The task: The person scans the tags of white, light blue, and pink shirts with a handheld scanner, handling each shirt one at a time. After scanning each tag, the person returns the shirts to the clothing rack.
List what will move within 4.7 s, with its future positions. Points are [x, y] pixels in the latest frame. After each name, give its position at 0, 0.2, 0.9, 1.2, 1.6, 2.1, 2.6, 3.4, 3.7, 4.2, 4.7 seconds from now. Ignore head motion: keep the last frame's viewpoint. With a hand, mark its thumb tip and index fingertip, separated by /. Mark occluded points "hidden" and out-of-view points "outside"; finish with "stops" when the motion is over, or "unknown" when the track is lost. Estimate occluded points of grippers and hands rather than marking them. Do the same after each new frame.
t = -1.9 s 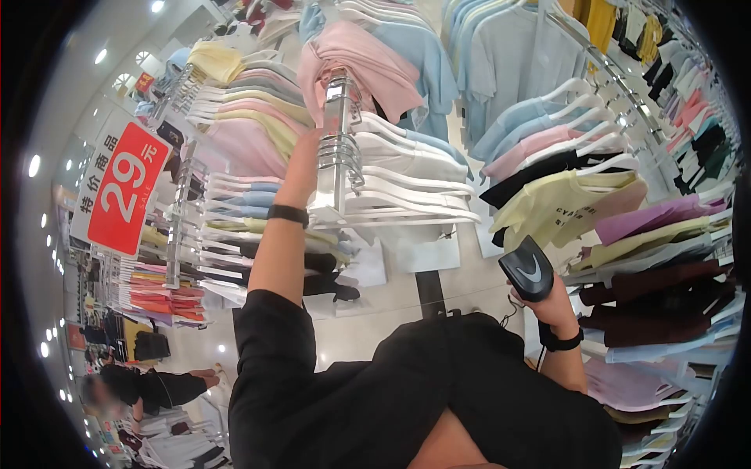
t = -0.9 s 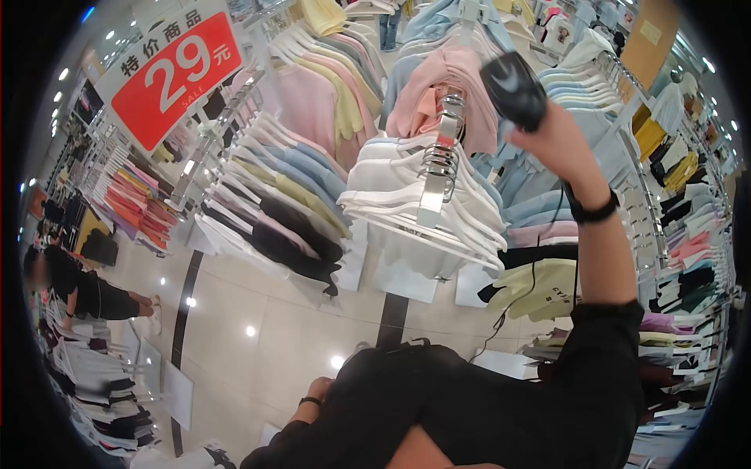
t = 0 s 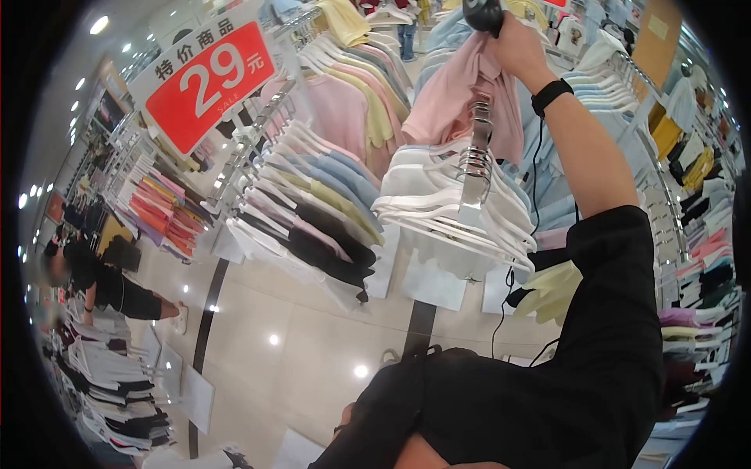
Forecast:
black handheld barcode scanner: [482, 14] [562, 20] hidden hidden [702, 177] [722, 325] [664, 341] [456, 371] [502, 339] [473, 366] [490, 347]
light pink shirt: [464, 94] [491, 92] [587, 186] [569, 180] [554, 199] [553, 242] [494, 346] [414, 315] [412, 324] [428, 358] [410, 332]
left hand: [364, 403]/[363, 405] [356, 392]/[357, 395] [379, 299]/[378, 294] [426, 163]/[403, 118] [436, 85]/[442, 79] [558, 183]/[586, 132] [401, 318]/[410, 320] [408, 281]/[426, 283] [383, 284]/[380, 300] [430, 359]/[444, 342] [407, 323]/[409, 316]
right hand: [486, 33]/[499, 20] [556, 24]/[565, 18] [700, 119]/[711, 104] [684, 130]/[694, 103] [663, 198]/[671, 168] [700, 309]/[713, 299] [629, 343]/[641, 329] [460, 373]/[452, 344] [479, 362]/[482, 319] [468, 389]/[455, 351] [486, 368]/[489, 326]

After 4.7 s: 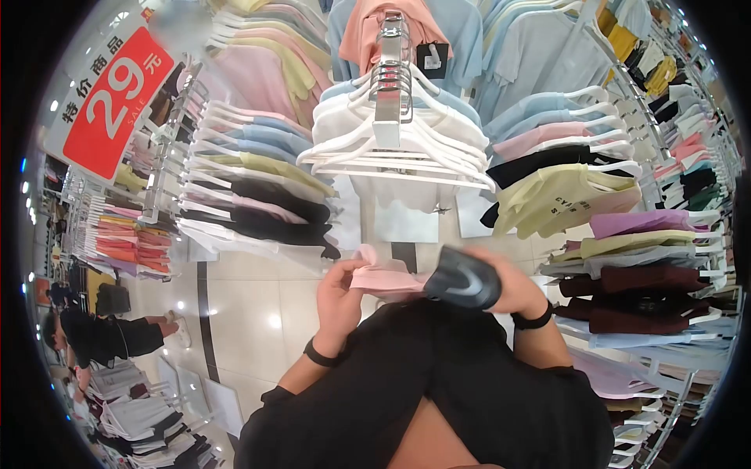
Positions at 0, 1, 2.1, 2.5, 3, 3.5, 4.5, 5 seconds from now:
black handheld barcode scanner: [464, 280] [487, 216] [469, 291] [560, 259] [459, 240] [471, 251] [511, 249] [490, 282]
light pink shirt: [385, 279] [346, 288] [383, 251] [386, 265] [368, 280] [378, 283] [382, 268] [359, 270]
white plastic hanger: [393, 162] [400, 175] [422, 242] [426, 259] [426, 285] [388, 263] [380, 249] [359, 244]
left hand: [366, 274]/[366, 265] [312, 269]/[317, 260] [379, 282]/[381, 227] [351, 266]/[359, 246] [351, 280]/[362, 260] [332, 284]/[330, 273] [325, 274]/[323, 261] [303, 271]/[301, 263]
right hand: [465, 305]/[456, 257] [475, 241]/[490, 203] [454, 296]/[457, 272] [529, 287]/[529, 256] [460, 273]/[464, 248] [473, 284]/[475, 255] [490, 282]/[490, 248] [487, 285]/[489, 265]

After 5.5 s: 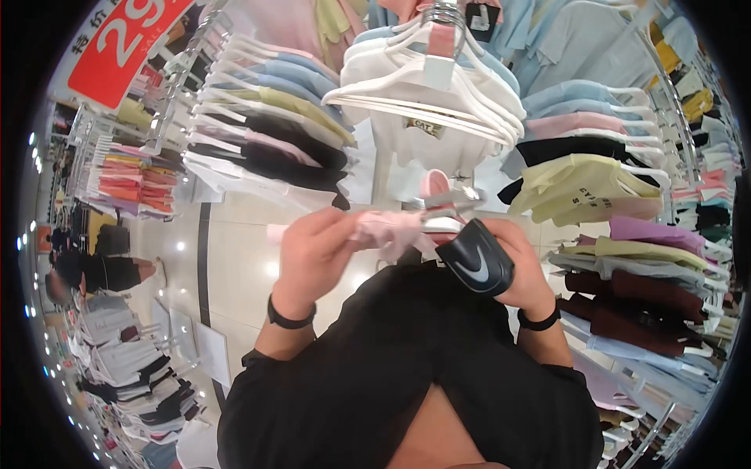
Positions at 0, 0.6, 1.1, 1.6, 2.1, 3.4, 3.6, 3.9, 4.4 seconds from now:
black handheld barcode scanner: [476, 258] [519, 252] [515, 255] [518, 261] [543, 258] [547, 112] [517, 88] [504, 96] [557, 204]
light pink shirt: [387, 231] [416, 220] [437, 228] [454, 240] [529, 224] [518, 117] [484, 101] [417, 36] [417, 36]
white plastic hanger: [439, 223] [451, 214] [444, 221] [452, 216] [506, 202] [464, 70] [453, 62] [428, 57] [428, 57]
left hand: [351, 238]/[368, 215] [365, 223]/[366, 193] [372, 223]/[373, 216] [390, 230]/[388, 202] [402, 112]/[393, 64] [387, 95]/[403, 76] [385, 99]/[400, 68] [381, 105]/[379, 67] [332, 243]/[332, 246]
right hand: [477, 268]/[478, 237] [500, 262]/[509, 229] [508, 267]/[513, 233] [509, 276]/[516, 249] [539, 272]/[550, 253] [544, 143]/[548, 117] [517, 122]/[518, 93] [502, 128]/[502, 98] [529, 219]/[538, 201]

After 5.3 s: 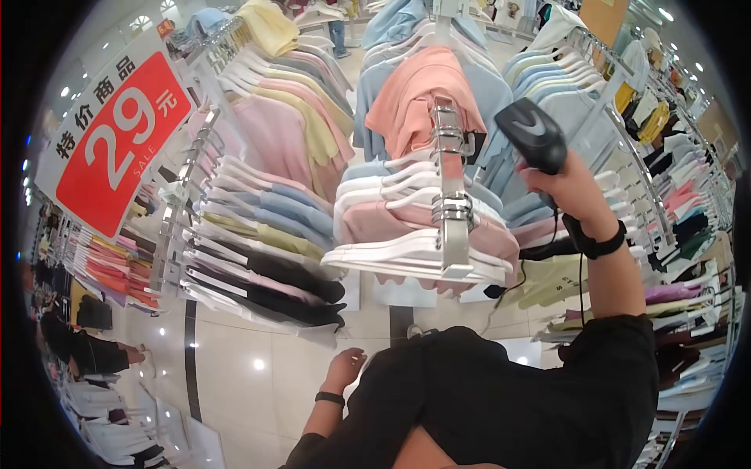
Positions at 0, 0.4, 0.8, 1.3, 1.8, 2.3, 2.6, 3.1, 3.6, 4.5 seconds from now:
black handheld barcode scanner: [532, 135] [487, 113] [485, 149] [538, 141] [562, 177] [563, 196] [564, 184] [497, 105] [489, 27] hidden
peach shirt with black tag: [425, 94] [425, 94] [425, 94] [425, 94] [425, 94] [425, 94] [425, 94] [415, 94] [428, 87] [493, 383]
left hand: [365, 357]/[362, 354] [378, 359]/[375, 357] [388, 332]/[387, 319] [541, 248]/[538, 213] [520, 191]/[522, 176] [519, 197]/[523, 181] [519, 198]/[524, 183] [531, 203]/[534, 185] [535, 301]/[544, 266] [374, 381]/[369, 352]
right hand: [524, 179]/[528, 171] [494, 148]/[485, 123] [492, 182]/[486, 160] [534, 172]/[525, 154] [554, 207]/[547, 194] [553, 229]/[549, 220] [553, 218]/[547, 202] [510, 143]/[499, 127] [500, 68]/[481, 46] [697, 283]/[704, 241]

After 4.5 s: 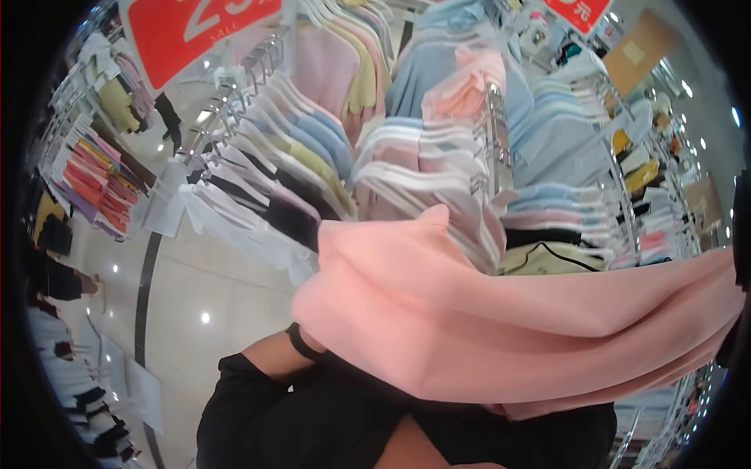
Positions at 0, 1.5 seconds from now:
peach shirt with black tag: [493, 328] [437, 300]
left hand: [403, 301]/[405, 269] [448, 295]/[454, 290]
right hand: [665, 248]/[670, 223] [520, 327]/[509, 295]

